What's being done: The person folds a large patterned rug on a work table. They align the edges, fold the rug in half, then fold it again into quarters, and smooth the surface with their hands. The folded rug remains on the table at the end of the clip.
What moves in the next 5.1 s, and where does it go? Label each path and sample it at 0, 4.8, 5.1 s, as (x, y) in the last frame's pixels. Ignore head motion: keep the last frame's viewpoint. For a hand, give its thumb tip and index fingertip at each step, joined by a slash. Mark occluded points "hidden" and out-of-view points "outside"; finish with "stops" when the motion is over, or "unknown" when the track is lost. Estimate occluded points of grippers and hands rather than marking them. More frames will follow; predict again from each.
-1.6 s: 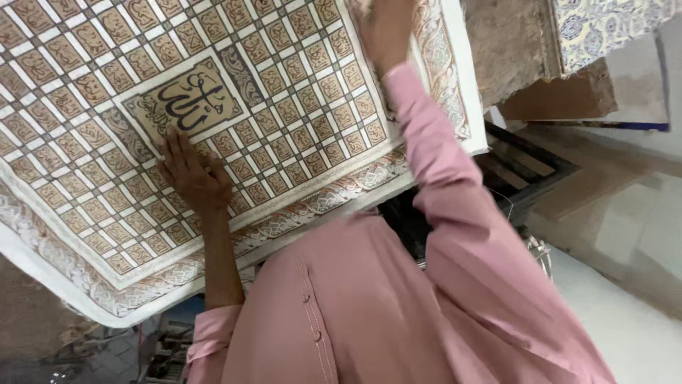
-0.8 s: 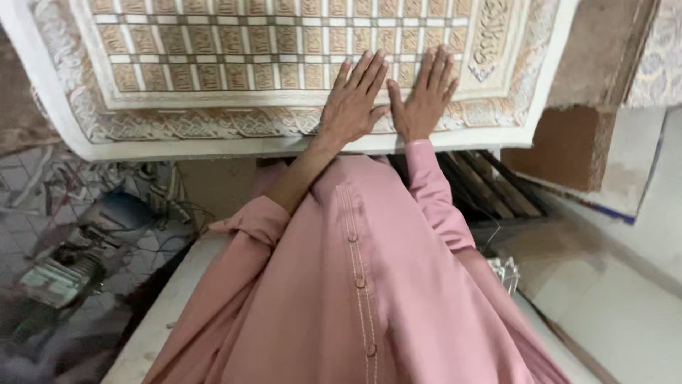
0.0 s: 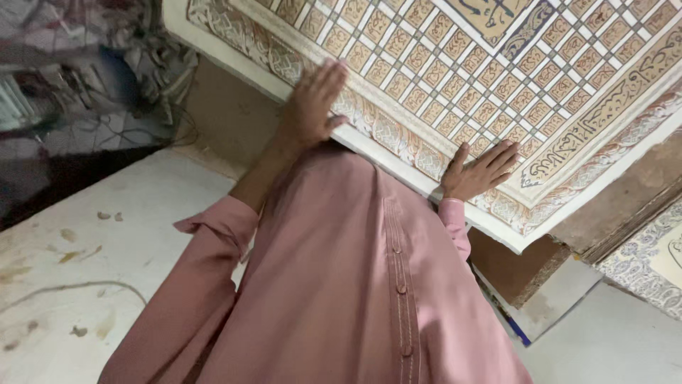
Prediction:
right hand: (464, 143)/(508, 141) (488, 56)/(530, 56) (492, 51)/(534, 52)

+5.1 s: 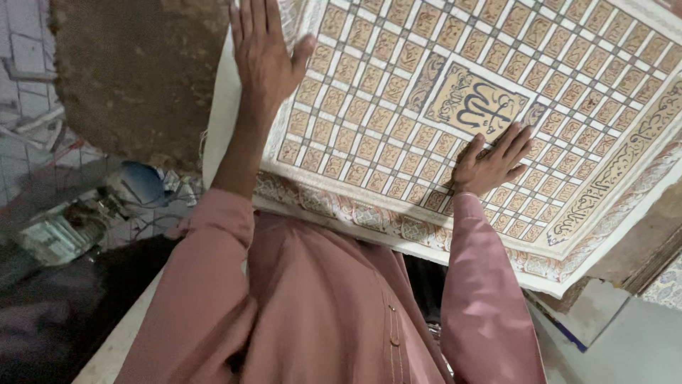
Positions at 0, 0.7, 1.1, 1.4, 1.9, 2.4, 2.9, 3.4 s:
left hand: (308, 54)/(258, 3) (330, 130)/(302, 83) (333, 182)/(316, 136) (267, 184)/(240, 141) (269, 192)/(248, 150) (329, 197)/(325, 151) (291, 171)/(272, 125) (326, 161)/(303, 126)
right hand: (481, 132)/(519, 122) (494, 123)/(534, 112) (498, 123)/(538, 110) (500, 120)/(540, 109) (496, 122)/(538, 108) (490, 124)/(531, 111) (478, 126)/(519, 116) (460, 155)/(489, 128)

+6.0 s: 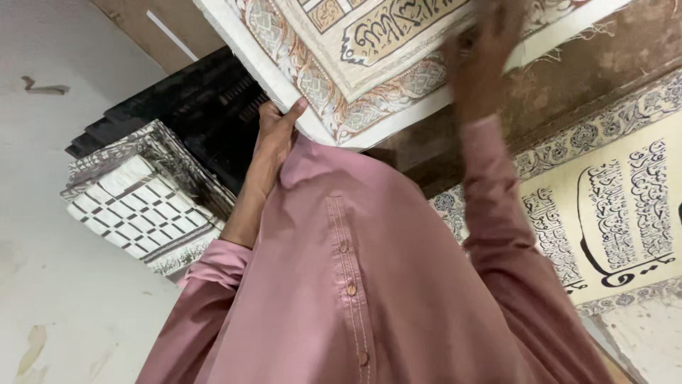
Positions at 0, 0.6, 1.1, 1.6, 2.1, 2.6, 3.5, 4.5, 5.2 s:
large beige grid-patterned calligraphy rug: (384, 48) (346, 49) (294, 20) outside outside outside (282, 10) (301, 48) (294, 30)
left hand: (305, 102)/(304, 98) (283, 109)/(270, 87) (303, 105)/(314, 96) (309, 91)/(314, 89) (315, 85)/(315, 85) (314, 86)/(315, 86) (296, 96)/(307, 96) (317, 97)/(320, 76) (293, 87)/(315, 90)
right hand: (449, 30)/outside (299, 124)/(324, 99) (314, 120)/(324, 104) (311, 109)/(327, 97) (325, 105)/(331, 94) (321, 107)/(326, 98) (299, 122)/(318, 104) (308, 130)/(322, 115) (321, 121)/(329, 105)

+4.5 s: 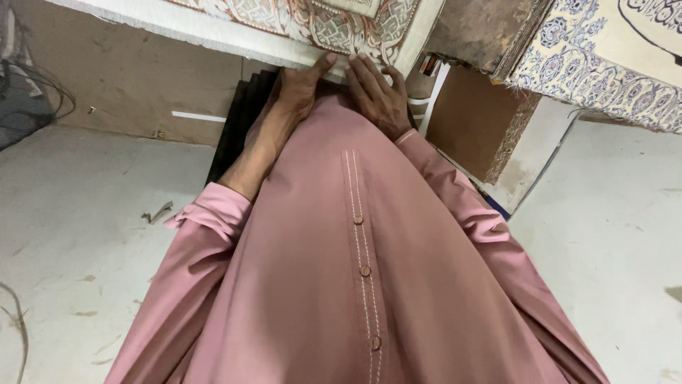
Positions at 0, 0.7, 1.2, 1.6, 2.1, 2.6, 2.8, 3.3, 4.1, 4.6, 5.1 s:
large beige grid-patterned calligraphy rug: (288, 19) (269, 3) outside outside outside outside outside outside (271, 3) (280, 19) (281, 14)
left hand: (333, 57)/(322, 36) (308, 63)/(327, 46) (319, 63)/(323, 50) (328, 55)/(328, 46) (329, 56)/(326, 53) (323, 68)/(330, 54) (323, 65)/(327, 53) (325, 52)/(321, 55) (321, 79)/(319, 68) (338, 61)/(331, 45) (345, 66)/(335, 45)
right hand: (347, 94)/(349, 67) (353, 76)/(349, 52) (336, 68)/(338, 47) (343, 64)/(341, 49) (334, 70)/(342, 55) (345, 72)/(341, 59) (349, 72)/(346, 59) (347, 71)/(347, 67) (355, 85)/(351, 66) (364, 97)/(355, 78) (371, 69)/(374, 40)

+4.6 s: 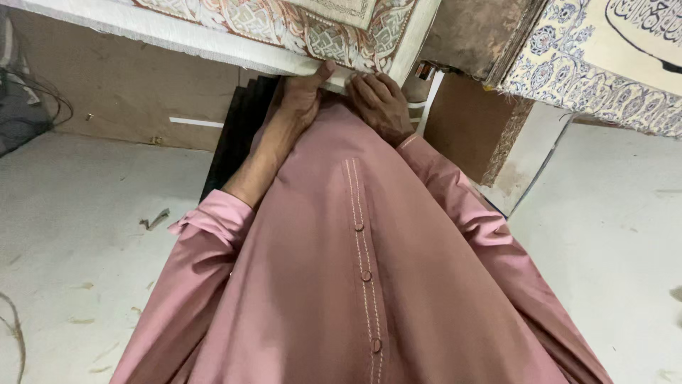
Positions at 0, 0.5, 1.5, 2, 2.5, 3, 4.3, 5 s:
large beige grid-patterned calligraphy rug: (272, 23) (272, 18) outside outside outside outside outside outside
left hand: (331, 65)/(324, 49) (339, 70)/(328, 49) (335, 82)/(307, 59) (333, 91)/(310, 76) (338, 71)/(324, 63) (343, 56)/(338, 47) (319, 58)/(324, 49) (322, 55)/(323, 51)
right hand: (357, 100)/(349, 81) (365, 73)/(367, 43) unknown

